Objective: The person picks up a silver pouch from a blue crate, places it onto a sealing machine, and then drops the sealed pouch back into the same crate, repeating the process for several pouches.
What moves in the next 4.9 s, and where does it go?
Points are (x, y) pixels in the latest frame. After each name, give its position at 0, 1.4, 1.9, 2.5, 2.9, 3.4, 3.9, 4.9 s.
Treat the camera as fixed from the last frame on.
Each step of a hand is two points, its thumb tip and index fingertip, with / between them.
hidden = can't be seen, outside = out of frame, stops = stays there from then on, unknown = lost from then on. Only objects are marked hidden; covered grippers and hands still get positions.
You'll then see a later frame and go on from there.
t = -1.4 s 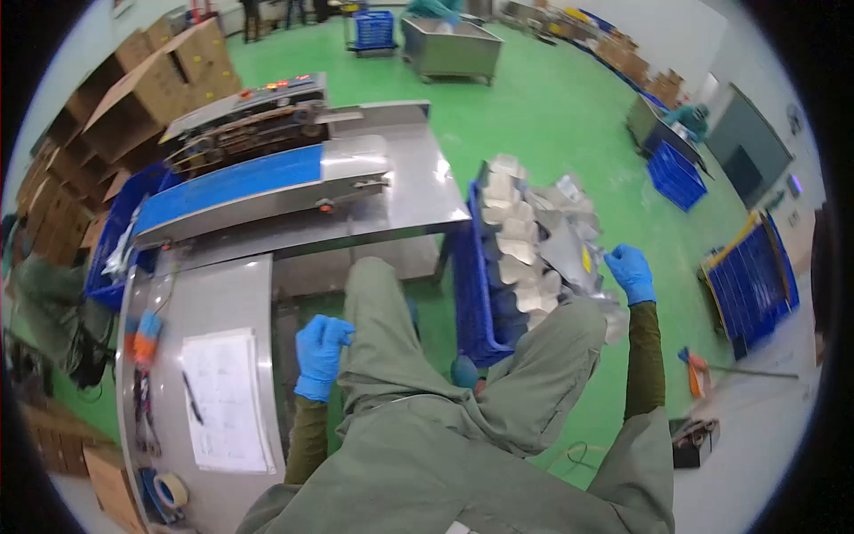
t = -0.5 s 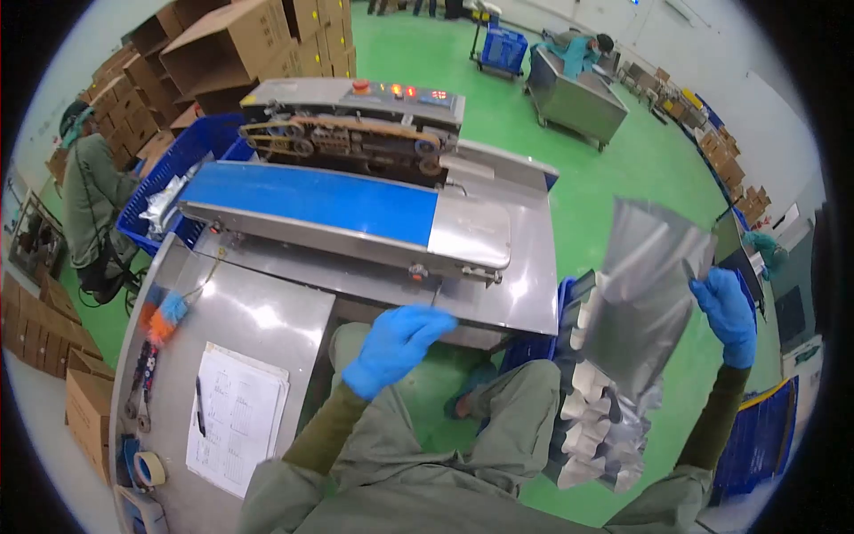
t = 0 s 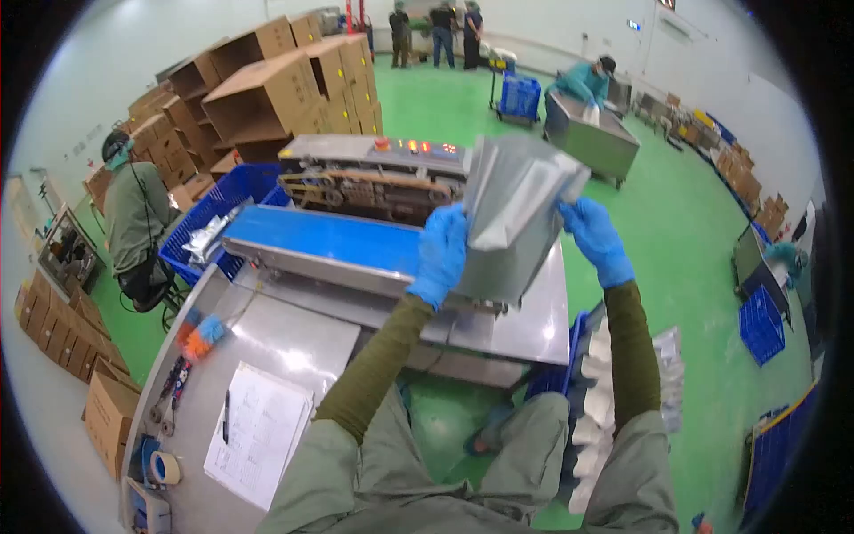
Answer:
silver foil pouch: (515, 220) (520, 194) (528, 192) (510, 192) (505, 180) (493, 186) (496, 164) (480, 191)
left hand: (466, 219)/(462, 208) (457, 185)/(460, 188) (448, 172)/(451, 173) (459, 194)/(459, 191) (457, 191)/(457, 191) (459, 196)/(458, 191) (457, 194)/(456, 189) (441, 174)/(450, 185)
right hand: (560, 207)/(566, 221) (546, 194)/(547, 197) (541, 191)/(546, 199) (540, 192)/(543, 199) (539, 191)/(538, 196) (424, 443)/(428, 446) (428, 431)/(436, 438) (536, 188)/(529, 201)

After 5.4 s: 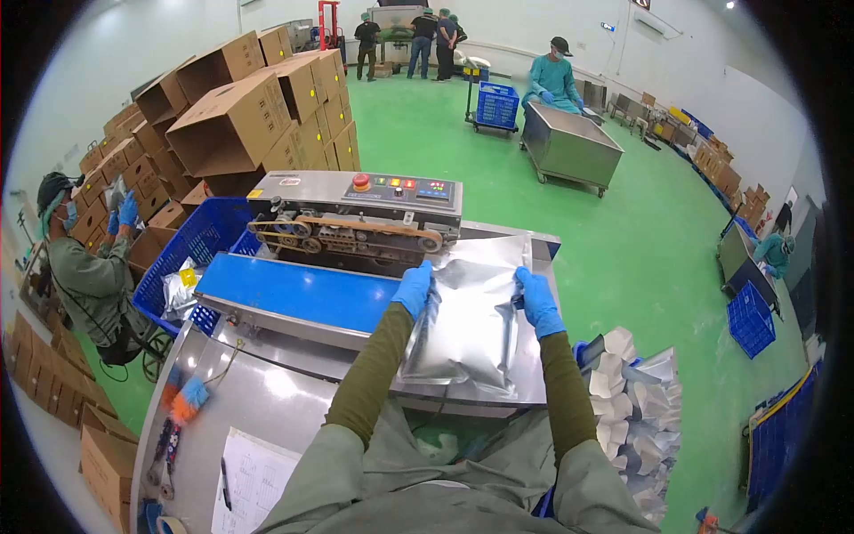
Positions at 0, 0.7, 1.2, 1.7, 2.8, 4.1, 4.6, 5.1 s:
silver foil pouch: (467, 318) (393, 300) (280, 293) (280, 293) hidden hidden hidden hidden
silver foil pouch: hidden (652, 395) (662, 321) (547, 258) (507, 282) (211, 274) stops
left hand: (429, 259)/(435, 278) (371, 283)/(356, 262) (459, 291)/(452, 272) (512, 244)/(506, 228) (463, 236)/(476, 249) (342, 328)/(344, 308) (375, 328)/(378, 316) (398, 335)/(404, 323)
right hand: (522, 268)/(514, 281) (651, 408)/(660, 406) (676, 312)/(680, 312) (609, 236)/(601, 226) (563, 247)/(549, 258) (519, 398)/(513, 398) (548, 434)/(556, 422) (652, 437)/(655, 439)

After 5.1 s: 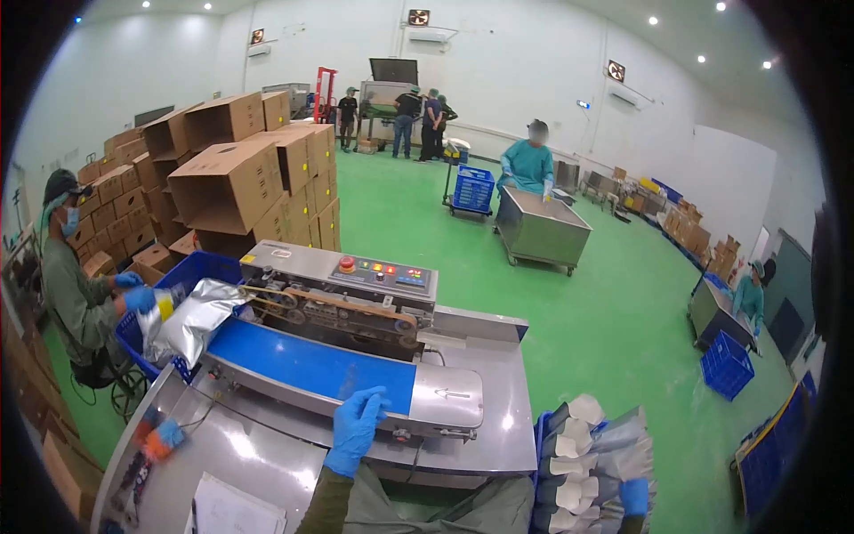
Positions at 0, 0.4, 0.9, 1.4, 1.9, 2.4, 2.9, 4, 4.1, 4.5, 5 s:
silver foil pouch: hidden (590, 369) (521, 304) (553, 309) (486, 369) (452, 378) (228, 336) (228, 336) (228, 336) (228, 336) hidden
silver foil pouch: outside outside outside outside outside outside outside (492, 349) (491, 350) (480, 349) (458, 397)
left hand: (378, 398)/(383, 389) (507, 363)/(506, 336) (458, 327)/(454, 321) (472, 332)/(470, 331) (427, 348)/(437, 359) (376, 339)/(382, 345) (269, 354)/(253, 342) (449, 344)/(444, 338) (464, 341)/(463, 331) (437, 317)/(448, 327) (420, 353)/(434, 365)
right hand: (622, 487)/(626, 488) (646, 342)/(651, 342) (537, 330)/(534, 322) (528, 337)/(524, 339) (517, 350)/(509, 366) (469, 365)/(458, 368) outside (547, 335)/(543, 333) (535, 344)/(529, 345) (534, 332)/(523, 345) (504, 353)/(498, 375)

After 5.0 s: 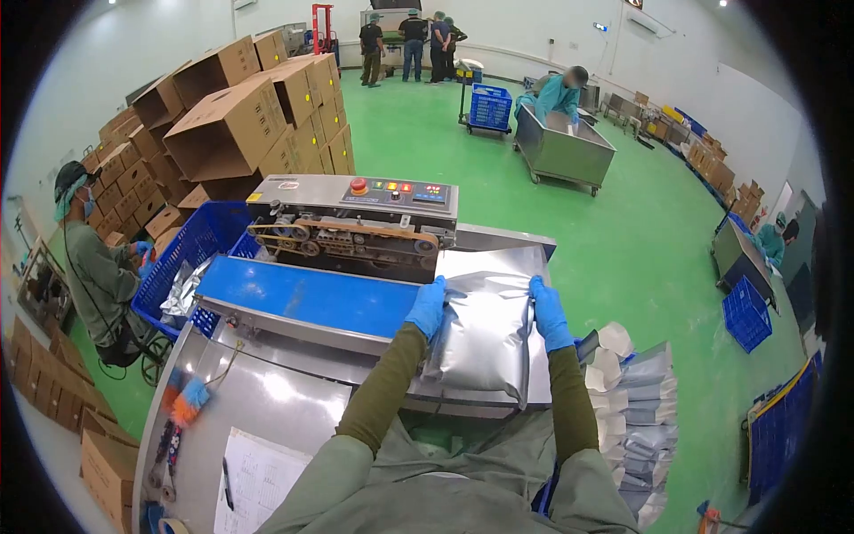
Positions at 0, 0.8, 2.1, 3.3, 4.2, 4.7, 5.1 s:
silver foil pouch: (486, 323) (356, 309) (356, 309) hidden hidden hidden hidden
silver pouch with yellow label: (611, 340) (616, 339) (539, 267) (450, 307) (205, 269) stops
silver pouch with yellow label: (602, 372) (602, 372) (602, 372) (602, 372) (629, 287) (538, 278) (523, 270)
left hand: (443, 276)/(459, 288) (262, 265)/(272, 275) (474, 249)/(471, 240) (398, 270)/(396, 270) (515, 283)/(519, 269) (490, 258)/(488, 249) (478, 255)/(477, 237)
right hand: (535, 275)/(529, 299) (629, 340)/(634, 349) (564, 278)/(564, 265) (492, 276)/(480, 288) (660, 246)/(659, 265) (579, 275)/(573, 278) (561, 271)/(555, 265)

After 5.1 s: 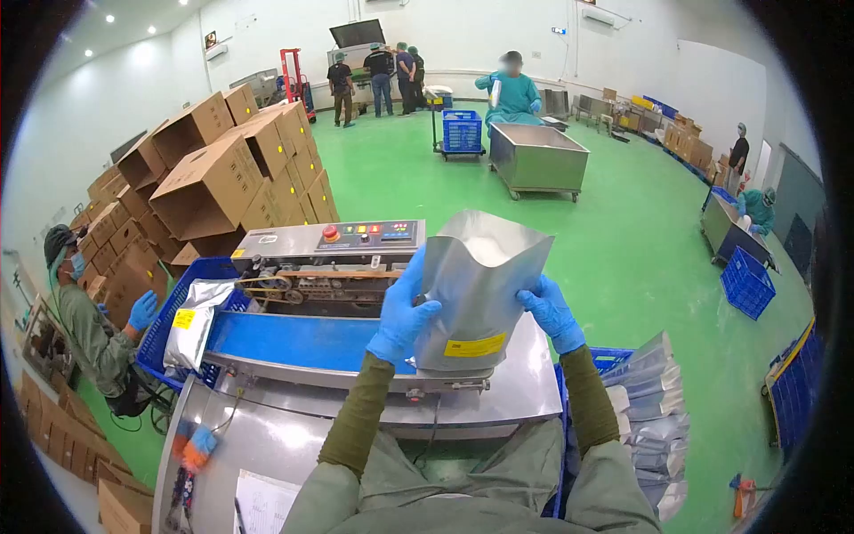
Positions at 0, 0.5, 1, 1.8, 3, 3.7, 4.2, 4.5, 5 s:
silver pouch with yellow label: (478, 294) (469, 304) (428, 340) (333, 348) (189, 329) hidden hidden hidden hidden
silver pouch with yellow label: (599, 400) (599, 400) (599, 400) (593, 364) (471, 299) (438, 339) (359, 348) (337, 345) (261, 339)
silver pouch with yellow label: (604, 428) (604, 428) (604, 428) (604, 428) (604, 428) (604, 428) (604, 428) (596, 405) (538, 293)
left hand: (432, 286)/(429, 270) (419, 268)/(434, 279) (387, 299)/(400, 309) (349, 303)/(361, 311) (424, 274)/(431, 285) (396, 298)/(404, 310) (276, 312)/(288, 318) (314, 307)/(323, 299) (487, 286)/(486, 273)
right hand: (519, 288)/(513, 283) (522, 273)/(511, 281) (474, 297)/(469, 312) (611, 348)/(615, 357) (524, 276)/(515, 281) (482, 290)/(475, 305) (618, 400)/(630, 405) (625, 401)/(626, 406) (613, 240)/(614, 262)

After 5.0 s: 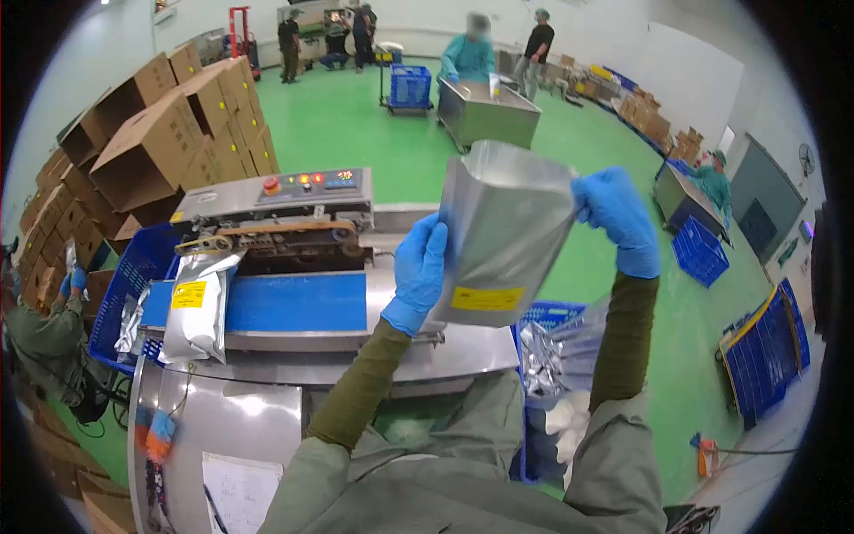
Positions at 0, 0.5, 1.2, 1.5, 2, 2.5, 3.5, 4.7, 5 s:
silver pouch with yellow label: (500, 236) (435, 239) (425, 279) (392, 296) (298, 305) (271, 298) (130, 297) hidden hidden
silver pouch with yellow label: (570, 406) (570, 406) (570, 406) (570, 406) (570, 406) (573, 350) (429, 230) (419, 239) (422, 279)
left hand: (442, 230)/(440, 217) (386, 228)/(383, 218) (379, 248)/(381, 249) (343, 252)/(355, 266) (213, 285)/(218, 283) (347, 270)/(356, 271) (377, 214)/(378, 210) (364, 221)/(373, 241) (373, 245)/(383, 258)
right hand: (582, 184)/(582, 208) (484, 236)/(480, 227) (475, 235)/(467, 248) (435, 245)/(428, 261) (564, 359)/(571, 363) (593, 333)/(594, 350) (475, 227)/(469, 222) (476, 216)/(466, 225) (470, 235)/(459, 246)

